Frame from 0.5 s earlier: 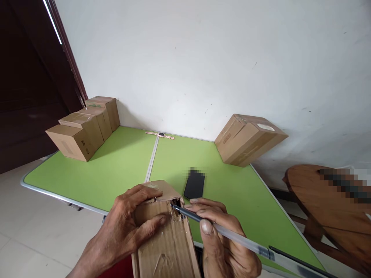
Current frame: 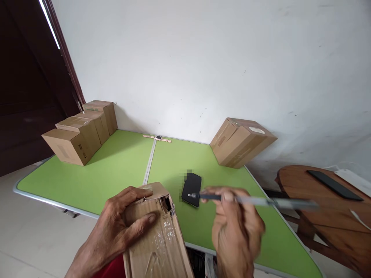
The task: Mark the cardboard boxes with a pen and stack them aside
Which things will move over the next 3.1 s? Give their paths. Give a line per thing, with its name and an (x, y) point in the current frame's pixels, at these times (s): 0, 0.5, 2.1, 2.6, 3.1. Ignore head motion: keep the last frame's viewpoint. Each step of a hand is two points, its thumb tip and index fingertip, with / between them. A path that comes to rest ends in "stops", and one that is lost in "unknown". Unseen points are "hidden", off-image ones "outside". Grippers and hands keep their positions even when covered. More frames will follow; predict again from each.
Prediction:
plain cardboard box with torn corner: (157, 236) (152, 224) (150, 240) (143, 251) (154, 247)
black and clear pen: (252, 201) (167, 174) stops
smartphone in clear case: (191, 188) (191, 188) hidden hidden (225, 233)
left hand: (155, 213)/(154, 199) (148, 212)/(149, 198) (149, 212)/(153, 199) (149, 214)/(160, 205) (142, 213)/(152, 201)
right hand: (216, 188)/(205, 188) (163, 178)/(166, 176) unknown

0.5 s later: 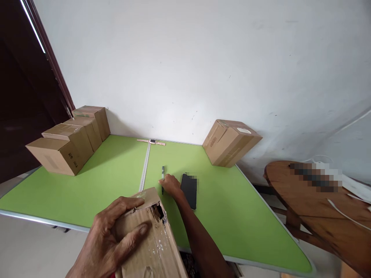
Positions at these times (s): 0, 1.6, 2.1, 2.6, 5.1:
plain cardboard box with torn corner: (151, 238) (150, 244) (145, 254) (151, 249) (116, 201)
smartphone in clear case: (189, 191) hidden hidden (225, 239) (195, 204)
left hand: (146, 224)/(146, 208) (147, 223)/(151, 208) (147, 227)/(158, 215) (139, 226)/(150, 210) (72, 223)/(89, 206)

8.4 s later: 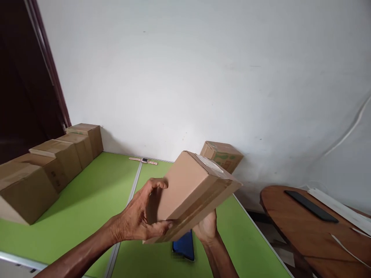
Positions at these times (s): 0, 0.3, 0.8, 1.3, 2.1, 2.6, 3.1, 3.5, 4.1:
black and clear pen: (151, 207) (151, 207) (151, 207) (151, 207) (151, 207) (151, 207) (151, 207) (149, 206) (158, 217)
taped cardboard box with white label: (191, 197) (159, 194) (146, 196) (151, 203) (110, 263) outside outside outside outside
left hand: (168, 221)/(167, 187) (134, 214)/(141, 181) (124, 208)/(134, 179) (129, 223)/(124, 190) (103, 221)/(112, 195) (106, 220)/(113, 207) (111, 217)/(115, 211) (110, 214)/(117, 212) (121, 240)/(125, 205)
right hand: (212, 193)/(189, 181) (185, 204)/(190, 161) (152, 212)/(155, 187) (152, 221)/(156, 201) (105, 272)/(110, 237) (116, 211)/(123, 202) (112, 216)/(113, 214) (148, 210)/(152, 218) (141, 214)/(141, 214)

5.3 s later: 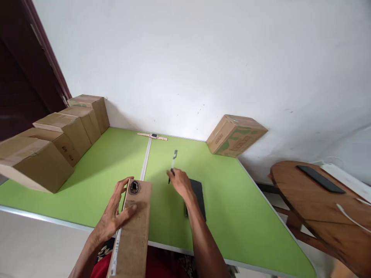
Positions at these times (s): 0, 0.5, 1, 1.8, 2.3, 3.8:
black and clear pen: (172, 166) (169, 175) stops
smartphone in clear case: (197, 199) (197, 199) (193, 198) (146, 219) (142, 219) (190, 191)
taped cardboard box with white label: (131, 230) (130, 228) (129, 228) (115, 261) (108, 263) (123, 226)
left hand: (136, 202)/(133, 179) (133, 200)/(131, 179) (133, 197)/(132, 177) (127, 205)/(130, 178) (121, 209)/(127, 179) (121, 199)/(122, 179)
right hand: (167, 167)/(169, 175) (171, 181)/(177, 184) (185, 199)/(197, 199) (168, 197)/(133, 209) (157, 201)/(127, 208) (195, 185)/(187, 187)

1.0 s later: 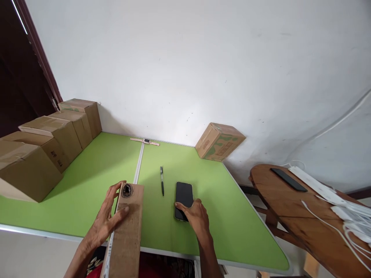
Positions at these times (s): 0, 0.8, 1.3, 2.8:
smartphone in clear case: (184, 201) (141, 221) (137, 222) (181, 194)
taped cardboard box with white label: (124, 232) (111, 264) (105, 267) (118, 230)
left hand: (127, 201)/(125, 182) (121, 210)/(123, 182) (115, 213)/(121, 183) (115, 204)/(116, 184)
right hand: (177, 202)/(188, 202) (162, 198)/(128, 212) (151, 203)/(121, 212) (186, 188)/(178, 190)

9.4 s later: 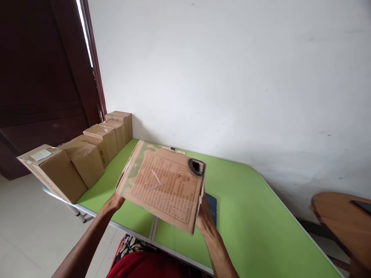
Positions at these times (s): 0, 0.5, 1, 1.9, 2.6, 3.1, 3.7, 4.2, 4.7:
black and clear pen: (190, 188) (190, 188) (190, 188) (190, 188) (190, 188) (190, 188) (213, 170) (209, 171) (200, 177)
cardboard box with green print: hidden hidden (178, 257) (168, 192) (176, 203) (162, 182) (168, 183) (173, 189) (174, 192)

